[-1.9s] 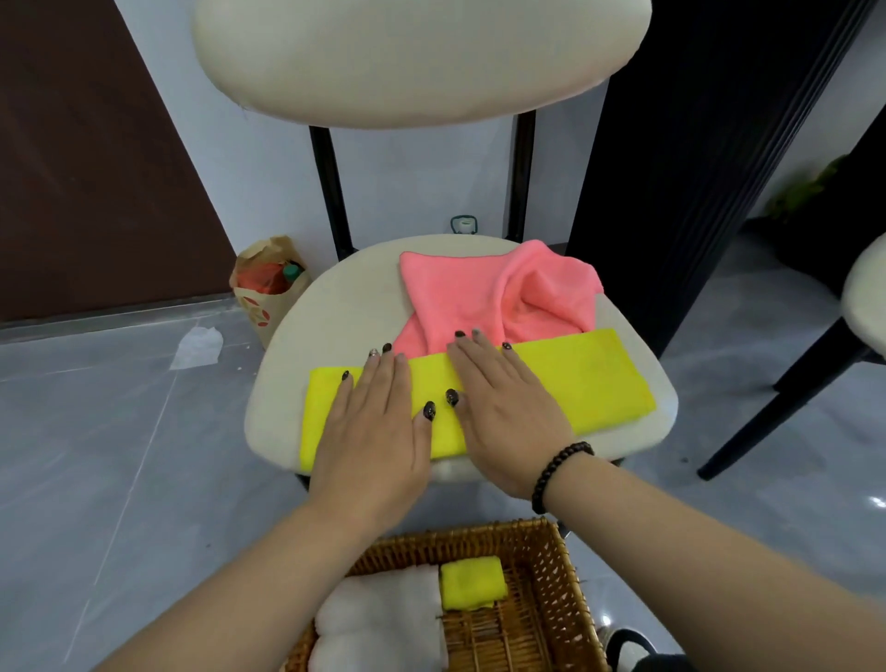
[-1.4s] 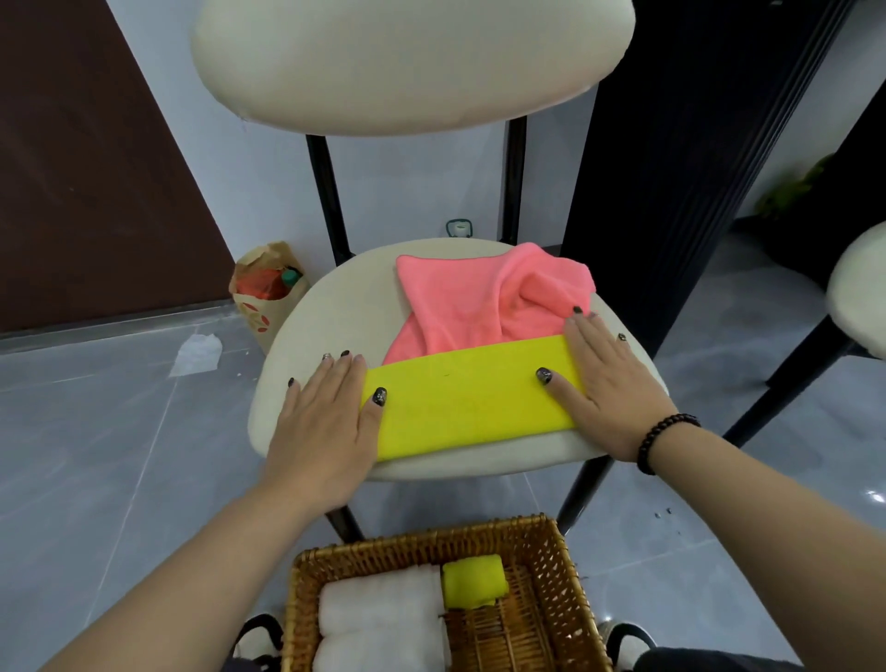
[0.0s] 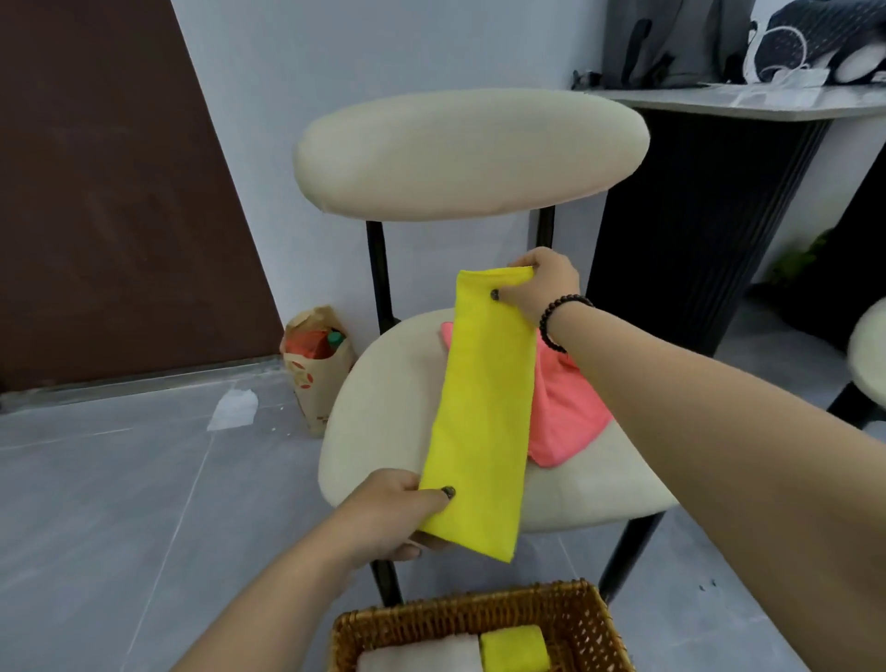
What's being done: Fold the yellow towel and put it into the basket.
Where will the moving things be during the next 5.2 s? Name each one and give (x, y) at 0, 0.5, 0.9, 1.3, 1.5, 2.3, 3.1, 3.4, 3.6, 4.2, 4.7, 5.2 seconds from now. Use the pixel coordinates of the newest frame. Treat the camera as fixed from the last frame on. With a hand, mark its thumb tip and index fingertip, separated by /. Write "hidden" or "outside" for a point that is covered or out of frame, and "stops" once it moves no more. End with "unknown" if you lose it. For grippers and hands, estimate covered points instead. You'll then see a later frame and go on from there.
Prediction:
yellow towel: (485, 409) (484, 429) (497, 424) (514, 433) (511, 429) (509, 431) (513, 432) (510, 432) (507, 432) (508, 429) (505, 436) (505, 436)
left hand: (450, 488)/(450, 507) (457, 474)/(462, 490) (483, 472)/(483, 475) (487, 500)/(501, 499) (473, 507)/(477, 501) (475, 516)/(472, 487) (495, 509)/(496, 500) (485, 496)/(491, 500) (478, 501)/(482, 499) (481, 527)/(484, 508) (492, 492)/(490, 497) (488, 501)/(493, 496)
right hand: (499, 285)/(511, 264) (494, 323)/(504, 294) (545, 486)/(567, 475) (553, 534)/(560, 440) (541, 562)/(518, 461) (534, 511)/(542, 511) (553, 520)/(549, 526) (550, 508)/(545, 502) (563, 502)/(550, 506) (553, 524)/(549, 512) (550, 485)/(561, 494) (560, 497)/(546, 498)

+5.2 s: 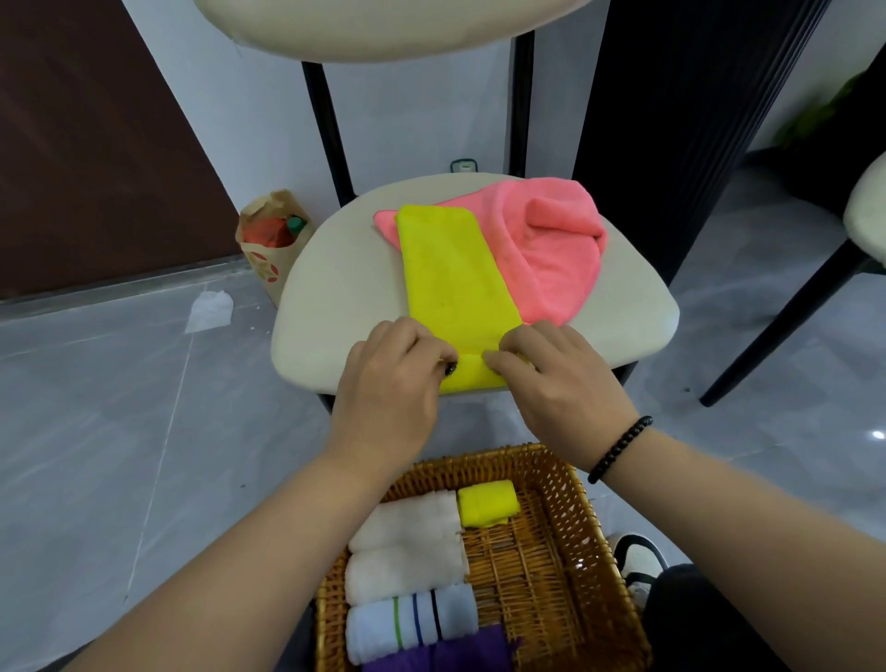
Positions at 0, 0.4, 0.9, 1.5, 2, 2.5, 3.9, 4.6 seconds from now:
yellow towel: (458, 296) (457, 294) (456, 295) (456, 296) (456, 291) (447, 310) (440, 307) (444, 329)
left hand: (441, 362)/(446, 358) (443, 394)/(458, 359) (452, 372)/(460, 348) (447, 329)/(436, 319) (451, 375)/(450, 336) (447, 374)/(443, 349) (434, 372)/(426, 312) (419, 268)/(403, 276)
right hand: (517, 356)/(502, 357) (516, 396)/(499, 351) (512, 368)/(510, 360) (490, 324)/(503, 318) (497, 360)/(497, 331) (491, 361)/(484, 335) (469, 338)/(462, 305) (496, 389)/(474, 358)

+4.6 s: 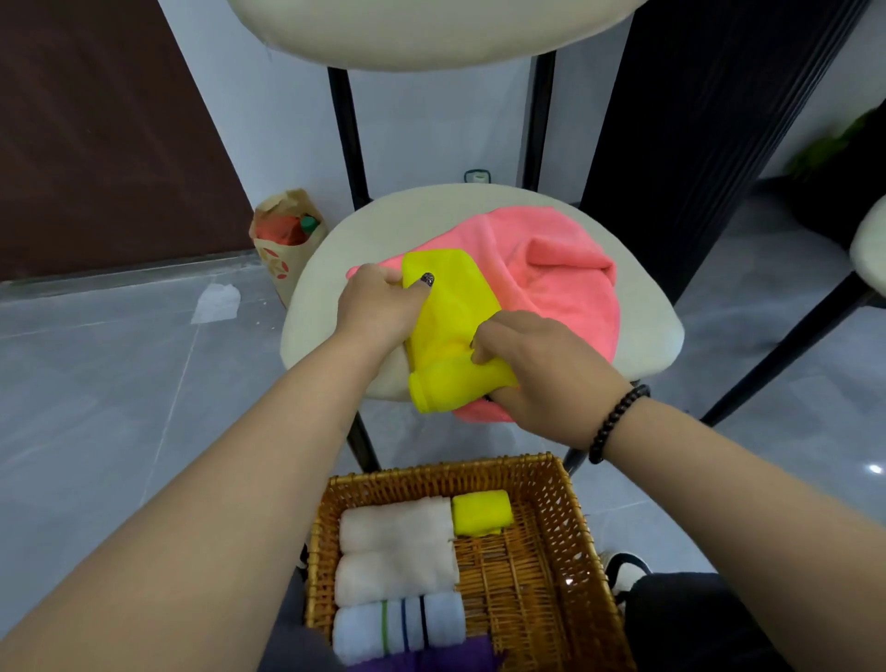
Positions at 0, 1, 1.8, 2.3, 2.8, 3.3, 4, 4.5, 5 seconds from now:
yellow towel: (453, 335) (453, 332) (433, 321) (413, 307) (396, 305) (398, 296) (476, 293) (534, 363) (473, 416)
left hand: (432, 275)/(415, 281) (413, 319)/(442, 304) (393, 353)/(418, 299) (396, 355)/(405, 301) (401, 359)/(412, 311) (406, 314)/(379, 298) (482, 280)/(469, 240) (516, 338)/(475, 267) (490, 375)/(498, 365)
right hand: (501, 398)/(481, 366) (477, 360)/(465, 330) (459, 380)/(455, 341) (422, 337)/(427, 303) (397, 268)/(385, 242) (399, 248)/(403, 257) (503, 229)/(501, 215) (573, 348)/(545, 341) (517, 415)/(513, 418)

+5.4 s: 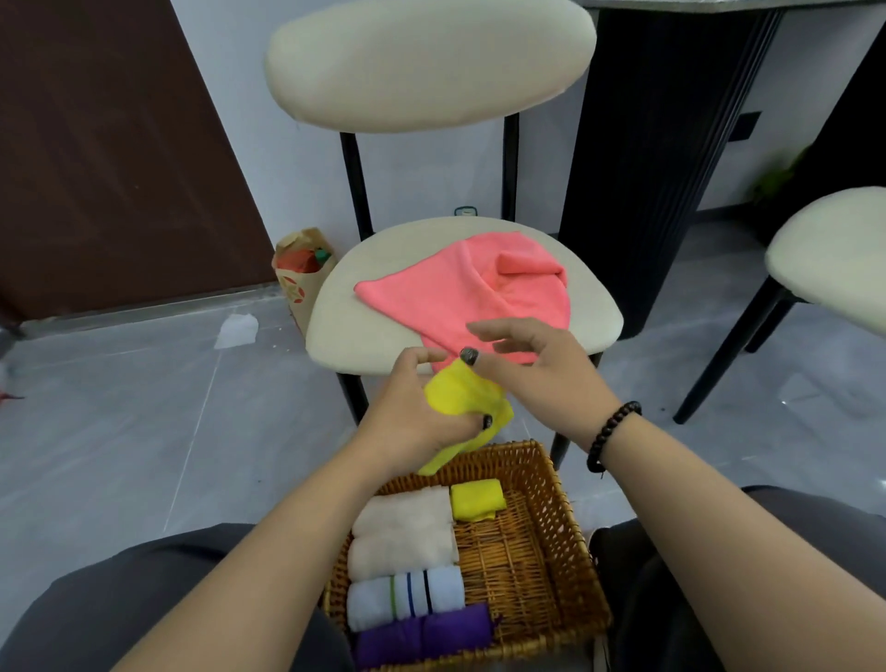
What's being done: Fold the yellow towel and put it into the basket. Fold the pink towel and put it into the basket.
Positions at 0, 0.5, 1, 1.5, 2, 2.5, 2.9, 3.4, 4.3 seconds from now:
yellow towel: (465, 410) (488, 432) (486, 502) (491, 529) (480, 529) (478, 526) (484, 526) (480, 520) (475, 523)
left hand: (487, 423)/(452, 357) (500, 454)/(452, 361) (481, 491)/(474, 491) (486, 530)/(481, 522) (480, 541)/(480, 538) (471, 533)/(478, 528) (470, 512)/(477, 516) (460, 504)/(464, 508) (440, 373)/(443, 376)
right hand: (467, 355)/(466, 326) (466, 418)/(496, 432) (491, 473)/(502, 504) (502, 524)/(502, 531) (487, 537)/(491, 529) (487, 539)/(497, 529) (497, 540)/(500, 528) (498, 521)/(500, 524) (506, 380)/(508, 376)

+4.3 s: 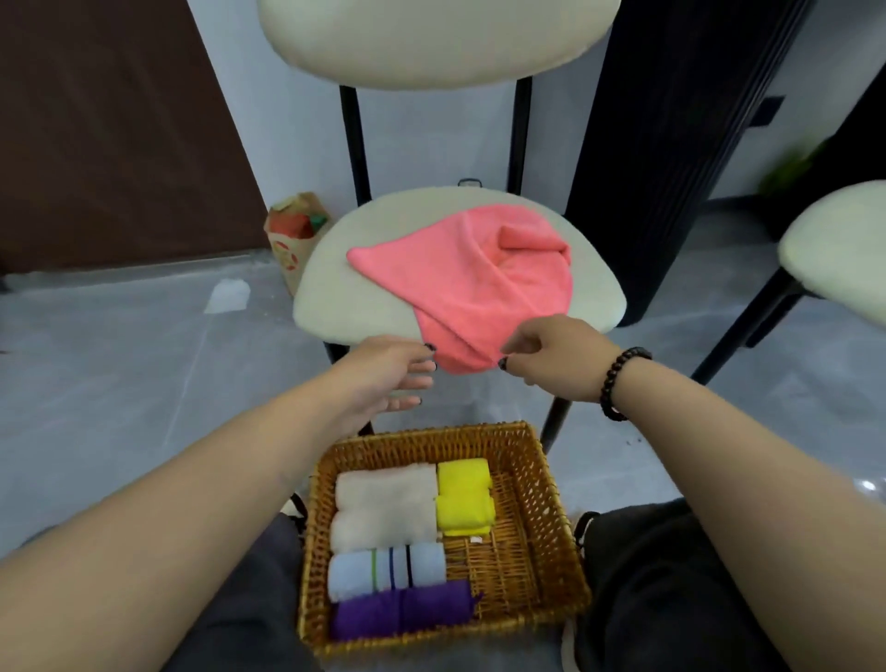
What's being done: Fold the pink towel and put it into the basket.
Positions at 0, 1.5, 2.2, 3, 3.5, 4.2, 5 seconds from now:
pink towel: (478, 277) (450, 348) (438, 383) (452, 359) (462, 388) (445, 372) (462, 401)
left hand: (431, 348)/(434, 351) (430, 314)/(444, 313) (352, 292)/(346, 285) (408, 286)/(418, 252) (453, 283)/(451, 271) (448, 292)/(443, 255) (480, 338)/(468, 326)
right hand: (500, 359)/(502, 354) (458, 314)/(433, 243) (505, 286)/(519, 286) (512, 289)/(489, 271) (470, 293)/(470, 289) (457, 284)/(457, 267) (480, 267)/(490, 270)

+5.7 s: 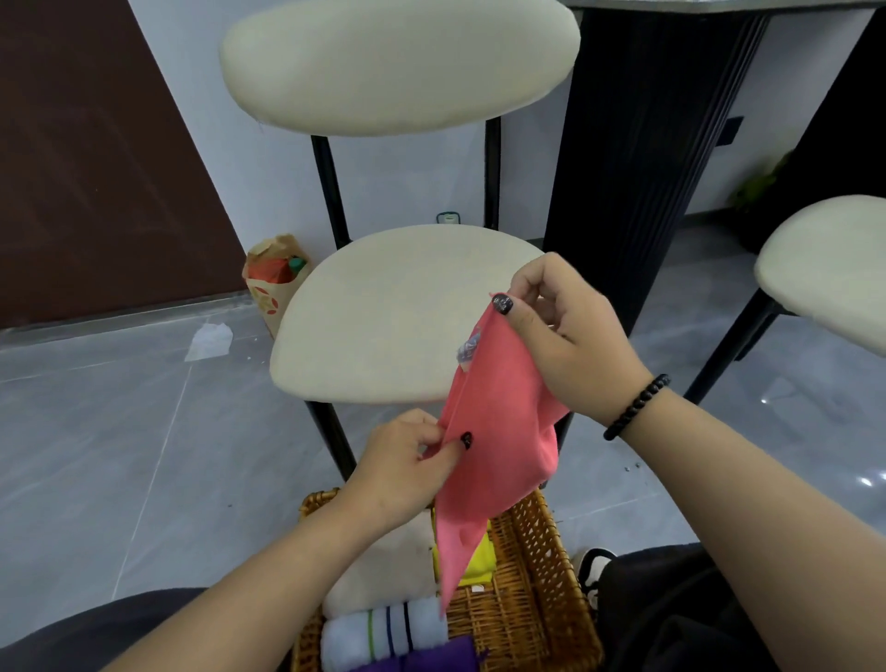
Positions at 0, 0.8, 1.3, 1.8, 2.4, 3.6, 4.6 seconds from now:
pink towel: (498, 423) (523, 417) (484, 388) (471, 376) (489, 377) (482, 420) (495, 397)
left hand: (463, 438)/(457, 472) (396, 467)/(400, 471) (297, 382)/(309, 373) (261, 353)/(268, 351) (306, 383)/(321, 391) (375, 335)/(385, 355) (350, 341)/(366, 307)
right hand: (501, 296)/(507, 302) (671, 262)/(673, 269) (664, 273)/(668, 279) (659, 269)/(664, 274) (677, 267)/(680, 270) (573, 285)/(577, 294) (552, 280)/(546, 284)

